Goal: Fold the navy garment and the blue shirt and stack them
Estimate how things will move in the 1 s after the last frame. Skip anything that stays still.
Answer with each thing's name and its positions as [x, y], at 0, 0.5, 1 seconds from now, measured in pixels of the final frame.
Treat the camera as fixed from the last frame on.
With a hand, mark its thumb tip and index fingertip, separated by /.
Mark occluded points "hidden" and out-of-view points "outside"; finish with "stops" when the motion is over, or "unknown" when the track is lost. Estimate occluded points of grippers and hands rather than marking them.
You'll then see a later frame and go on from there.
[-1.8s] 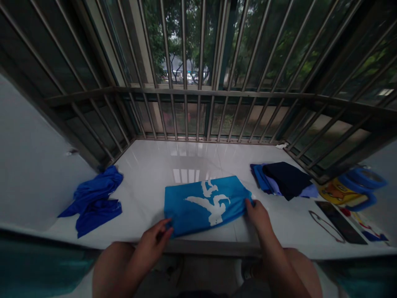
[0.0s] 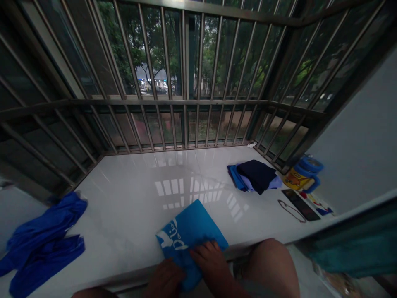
light blue shirt with white print: [192, 239] [265, 238] hidden
left hand: [174, 279]/[184, 275] [166, 246]/[164, 254] [165, 246]/[165, 251]
right hand: [195, 260]/[188, 250] [243, 197]/[242, 202] unknown

